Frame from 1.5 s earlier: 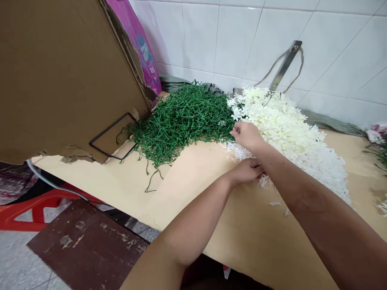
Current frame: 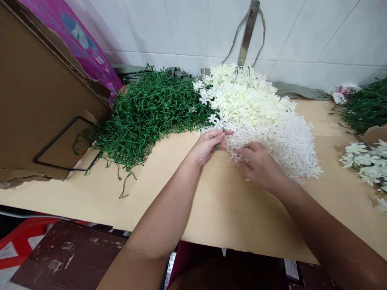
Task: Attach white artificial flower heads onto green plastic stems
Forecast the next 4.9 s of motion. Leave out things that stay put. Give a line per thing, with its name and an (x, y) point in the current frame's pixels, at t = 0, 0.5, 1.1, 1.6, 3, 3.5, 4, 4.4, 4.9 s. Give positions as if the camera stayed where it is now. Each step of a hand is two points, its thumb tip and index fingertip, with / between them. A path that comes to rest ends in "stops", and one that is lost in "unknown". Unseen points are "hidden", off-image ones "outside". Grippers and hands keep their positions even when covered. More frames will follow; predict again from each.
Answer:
green plastic stem: (218, 144) (223, 162) (229, 159) (236, 160) (236, 164) (231, 165) (233, 164) (235, 165) (235, 166)
white artificial flower head: hidden hidden hidden hidden (224, 121) (241, 122) (235, 139) (239, 142) (239, 146)
left hand: (229, 134)/(232, 135) (244, 154)/(243, 156) (245, 147)/(241, 153) (246, 145)/(240, 145) (245, 148)/(237, 159) (236, 137)/(235, 138) (239, 137)/(233, 136) (240, 140)/(232, 143) (238, 144)/(233, 146)
right hand: (241, 159)/(235, 154) (244, 140)/(246, 142) (243, 138)/(248, 137) (239, 143)/(243, 134) (218, 126)/(221, 120) (233, 124)/(236, 128) (235, 136)/(237, 142) (243, 137)/(242, 133) (241, 140)/(240, 134)

